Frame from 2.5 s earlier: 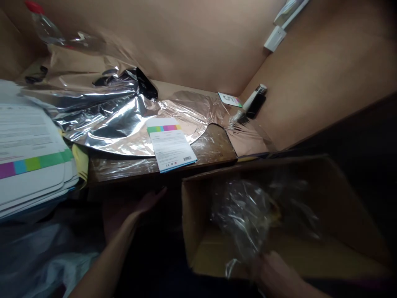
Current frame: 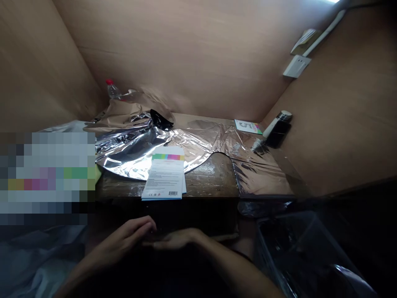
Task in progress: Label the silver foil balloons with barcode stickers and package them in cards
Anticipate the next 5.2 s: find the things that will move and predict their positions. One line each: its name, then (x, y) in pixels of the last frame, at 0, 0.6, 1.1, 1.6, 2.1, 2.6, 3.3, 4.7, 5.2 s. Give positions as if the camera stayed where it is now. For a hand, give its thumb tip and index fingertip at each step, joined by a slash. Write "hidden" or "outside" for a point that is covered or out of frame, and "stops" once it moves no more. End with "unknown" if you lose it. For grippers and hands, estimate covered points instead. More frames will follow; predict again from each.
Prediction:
open cardboard box: (191, 222) (153, 255) stops
stack of number 5 balloon cards: (165, 175) (165, 175) (162, 170) (165, 161) (168, 181) (170, 167) (156, 251) (158, 265) (167, 277)
thin black pick tool: hidden hidden hidden hidden hidden hidden (176, 226) (194, 211) hidden
left hand: (152, 226)/(155, 230) (169, 208)/(174, 201) unknown
right hand: (150, 261)/(149, 253) (182, 202)/(172, 198) (178, 159)/(180, 163) (185, 161)/(185, 162) (160, 212)/(156, 205) (188, 173)/(188, 175) (181, 227)/(179, 235) (192, 216)/(191, 218) (179, 240)/(179, 236)

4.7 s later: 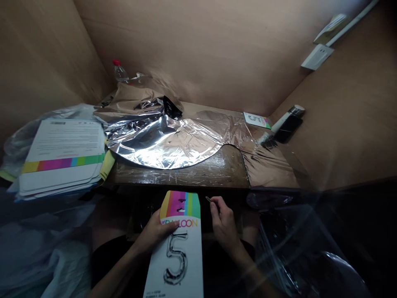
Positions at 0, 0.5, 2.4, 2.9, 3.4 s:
stack of number 5 balloon cards: (177, 247) (186, 257) (210, 234) (252, 182) (252, 182)
thin black pick tool: (208, 199) hidden hidden hidden (230, 154)
left hand: (183, 223)/(185, 214) (181, 212)/(185, 220) unknown
right hand: (207, 204)/(205, 206) (196, 225)/(193, 222) (226, 202)/(221, 198) unknown

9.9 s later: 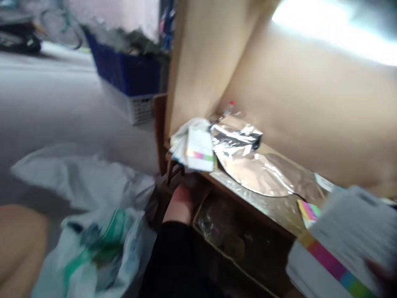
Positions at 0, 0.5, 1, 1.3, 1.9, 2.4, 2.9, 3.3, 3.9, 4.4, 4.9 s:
stack of number 5 balloon cards: hidden (340, 239) (319, 196) (330, 222) (312, 195) (281, 259) (264, 269) (258, 270) (257, 275) (256, 274) (255, 280)
thin black pick tool: hidden hidden hidden hidden hidden (306, 234) (271, 240) (264, 243) (261, 247) (262, 246) (276, 240)

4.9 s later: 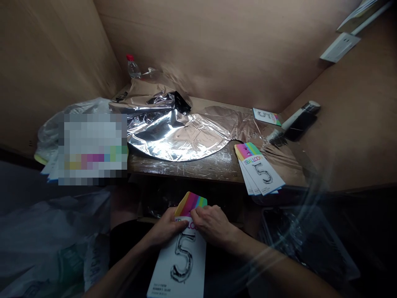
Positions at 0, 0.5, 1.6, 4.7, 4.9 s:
stack of number 5 balloon cards: (182, 248) (179, 240) (179, 249) (258, 178) (258, 178)
thin black pick tool: (205, 198) (214, 187) (194, 204) (223, 148) (130, 157)
left hand: (192, 222)/(193, 223) (186, 219)/(187, 212) (187, 222)/(188, 211) (107, 161)/(105, 159) (83, 153)/(65, 150)
right hand: (198, 219)/(197, 220) (214, 190)/(214, 199) (198, 206)/(199, 210) (216, 152)/(217, 160) (137, 150)/(140, 159)

